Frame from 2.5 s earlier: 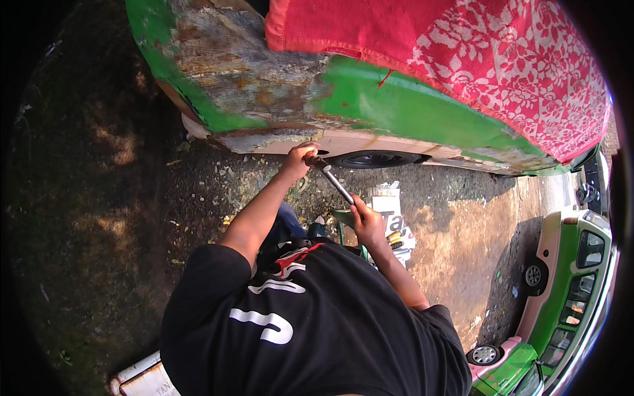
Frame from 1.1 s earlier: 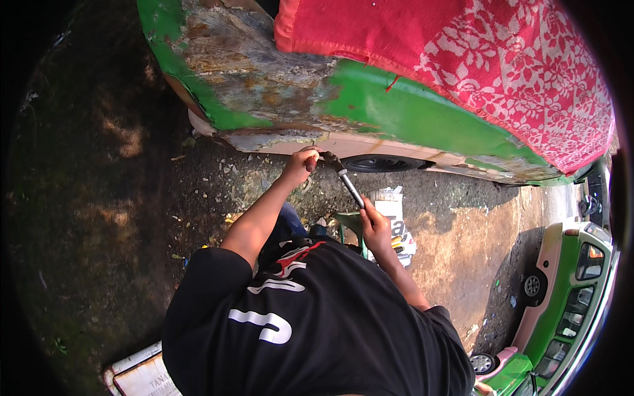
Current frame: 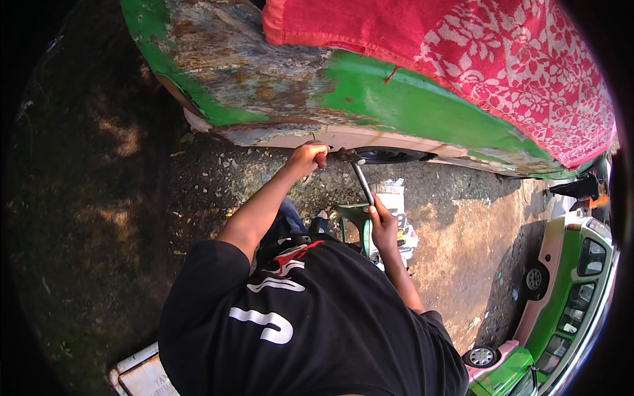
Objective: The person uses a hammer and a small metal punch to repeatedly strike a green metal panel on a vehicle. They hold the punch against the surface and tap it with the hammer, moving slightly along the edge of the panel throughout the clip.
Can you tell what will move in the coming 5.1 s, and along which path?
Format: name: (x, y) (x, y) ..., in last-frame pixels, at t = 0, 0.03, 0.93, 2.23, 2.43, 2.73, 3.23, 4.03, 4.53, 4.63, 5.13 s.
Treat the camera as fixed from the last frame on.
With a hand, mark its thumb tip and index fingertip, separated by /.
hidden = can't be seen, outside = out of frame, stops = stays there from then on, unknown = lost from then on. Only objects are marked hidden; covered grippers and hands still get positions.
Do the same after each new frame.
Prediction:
metal-handled hammer: (362, 180) (362, 180) (366, 174) (370, 177) (368, 178) (372, 181) (388, 189) (369, 180) (375, 179) (372, 179) (377, 181)
red-handled metal punch: (320, 156) (321, 156) (328, 153) (332, 151) (333, 152) (335, 155) (337, 151) (342, 143) (328, 152) stops
left hand: (319, 161)/(320, 159) (319, 160)/(321, 159) (320, 156)/(328, 155) (325, 153)/(330, 155) (328, 156)/(333, 154) (329, 157)/(336, 159) (331, 152)/(336, 155) (335, 145)/(339, 146) (320, 153)/(327, 154) stops
right hand: (371, 209)/(373, 195) (371, 208)/(373, 195) (375, 201)/(378, 189) (376, 207)/(377, 195) (374, 207)/(376, 194) (377, 209)/(379, 196) (382, 216)/(382, 204) (371, 206)/(375, 194) (375, 208)/(379, 197) stops

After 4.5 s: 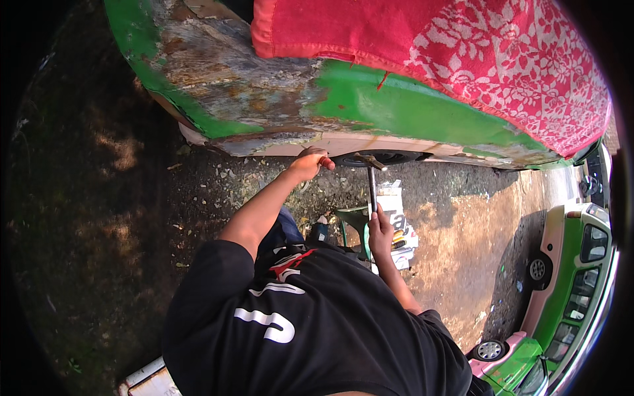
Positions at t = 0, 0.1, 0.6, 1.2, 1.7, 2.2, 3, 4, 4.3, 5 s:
metal-handled hammer: (372, 186) (370, 186) (375, 188) (364, 188) (375, 188) (374, 186) (361, 187) (338, 187) (347, 188) (341, 171)
red-handled metal punch: (325, 161) (328, 163) (328, 162) (334, 158) (331, 161) (309, 164) (312, 163) (313, 155) (315, 157) (314, 148)
left hand: (317, 163)/(323, 163) (322, 166)/(327, 165) (320, 163)/(327, 165) (328, 160)/(332, 160) (326, 166)/(329, 162) (311, 162)/(313, 160) (314, 162)/(318, 155) (314, 156)/(318, 149) (316, 158)/(319, 151) (316, 147)/(321, 144)
right hand: (373, 214)/(377, 203) (372, 214)/(377, 202) (376, 217)/(379, 204) (368, 215)/(371, 204) (377, 217)/(378, 207) (379, 214)/(380, 205) (370, 214)/(372, 201) (355, 210)/(355, 195) (358, 209)/(359, 193) (354, 198)/(356, 183)

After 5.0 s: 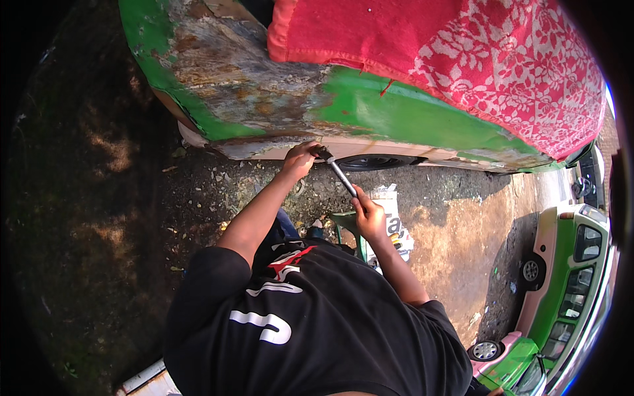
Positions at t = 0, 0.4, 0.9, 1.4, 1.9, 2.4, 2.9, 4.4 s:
metal-handled hammer: (341, 175) (341, 182) (338, 173) (340, 176) (367, 170) (370, 175) (364, 178) (350, 185)
red-handled metal punch: (313, 152) (313, 150) (308, 150) (310, 146) (299, 169) (302, 169) (303, 168) (289, 175)
left hand: (314, 152)/(320, 148) (314, 152)/(318, 148) (313, 151)/(316, 147) (312, 151)/(313, 148) (306, 167)/(306, 163) (307, 166)/(309, 161) (309, 164)/(311, 160) (291, 176)/(295, 167)
right hand: (354, 202)/(356, 187) (353, 206)/(354, 191) (354, 201)/(355, 186) (352, 201)/(353, 188) (374, 200)/(374, 188) (376, 205)/(378, 195) (374, 208)/(375, 195) (364, 213)/(362, 201)

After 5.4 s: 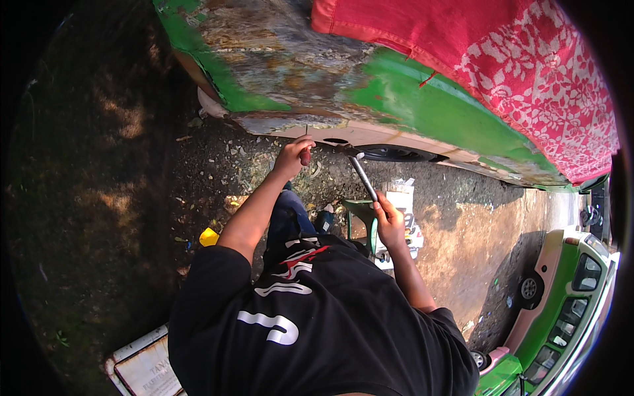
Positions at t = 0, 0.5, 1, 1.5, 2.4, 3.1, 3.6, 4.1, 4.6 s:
metal-handled hammer: (362, 175) (333, 183) (351, 176) (336, 178) (341, 163) (364, 150) (341, 141) (322, 136) (328, 138)
red-handled metal punch: (305, 151) (306, 146) (301, 151) (301, 148) (302, 133) (301, 154) (295, 153) (280, 153) (279, 156)
left hand: (304, 154)/(312, 144) (308, 149)/(314, 141) (301, 153)/(308, 144) (302, 150)/(308, 141) (302, 135)/(307, 134) (305, 154)/(308, 147) (299, 159)/(303, 149) (284, 156)/(287, 145) (280, 148)/(283, 145)
right hand: (374, 204)/(374, 191) (351, 201)/(349, 187) (363, 202)/(364, 188) (354, 202)/(354, 187) (350, 185)/(352, 168) (368, 180)/(363, 179) (349, 166)/(345, 171) (338, 156)/(337, 162) (342, 154)/(343, 157)

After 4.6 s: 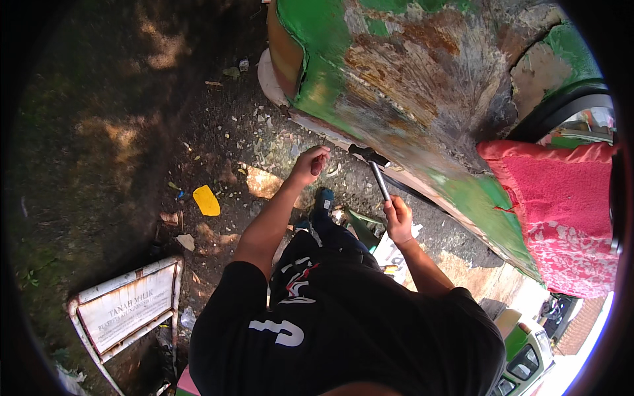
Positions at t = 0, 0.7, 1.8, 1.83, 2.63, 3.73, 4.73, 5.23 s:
metal-handled hammer: (378, 178) (359, 168) (369, 169) (372, 169) (373, 171) (379, 175) (384, 166) (352, 165)
red-handled metal punch: (318, 163) (321, 139) (322, 141) (320, 142) (315, 144) (316, 149) (319, 150) (325, 135)
left hand: (322, 156)/(326, 155) (329, 141)/(326, 138) (325, 139)/(326, 138) (324, 140)/(325, 139) (323, 144)/(325, 144) (319, 141)/(323, 139) (324, 142)/(327, 143) (329, 138)/(332, 135)
right hand: (386, 202)/(384, 202) (367, 202)/(369, 191) (380, 199)/(380, 184) (382, 199)/(383, 185) (387, 200)/(388, 187) (389, 202)/(392, 189) (397, 193)/(398, 188) (377, 185)/(377, 172)

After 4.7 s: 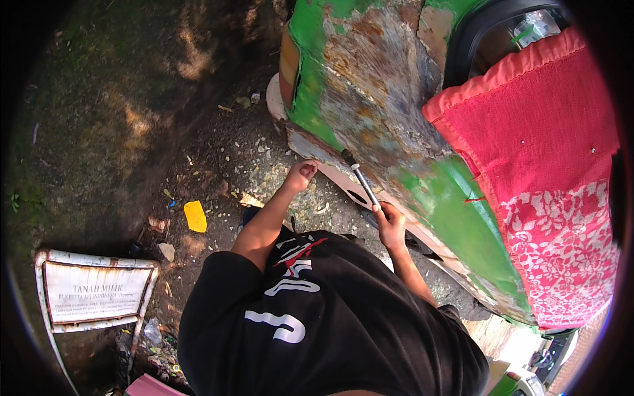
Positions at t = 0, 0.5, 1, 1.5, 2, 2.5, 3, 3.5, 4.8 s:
metal-handled hammer: (364, 182) (333, 176) (355, 162) (349, 167) (348, 169) (330, 193) (336, 194) (344, 202) (327, 192)
red-handled metal punch: (307, 170) (315, 160) (307, 160) (307, 162) (306, 174) (318, 173) (321, 172) (314, 180) (312, 168)
left hand: (312, 163)/(315, 165) (319, 163)/(321, 161) (312, 166)/(314, 164) (313, 166)/(312, 165) (311, 179)/(314, 170) (319, 176)/(323, 170) (320, 176)/(324, 170) (315, 177)/(318, 171) (312, 169)/(313, 171)
right hand: (374, 207)/(376, 205) (354, 195)/(355, 186) (369, 189)/(372, 181) (361, 191)/(365, 183) (361, 191)/(365, 184) (352, 213)/(352, 203) (355, 218)/(357, 210) (358, 225)/(362, 216) (343, 216)/(346, 208)

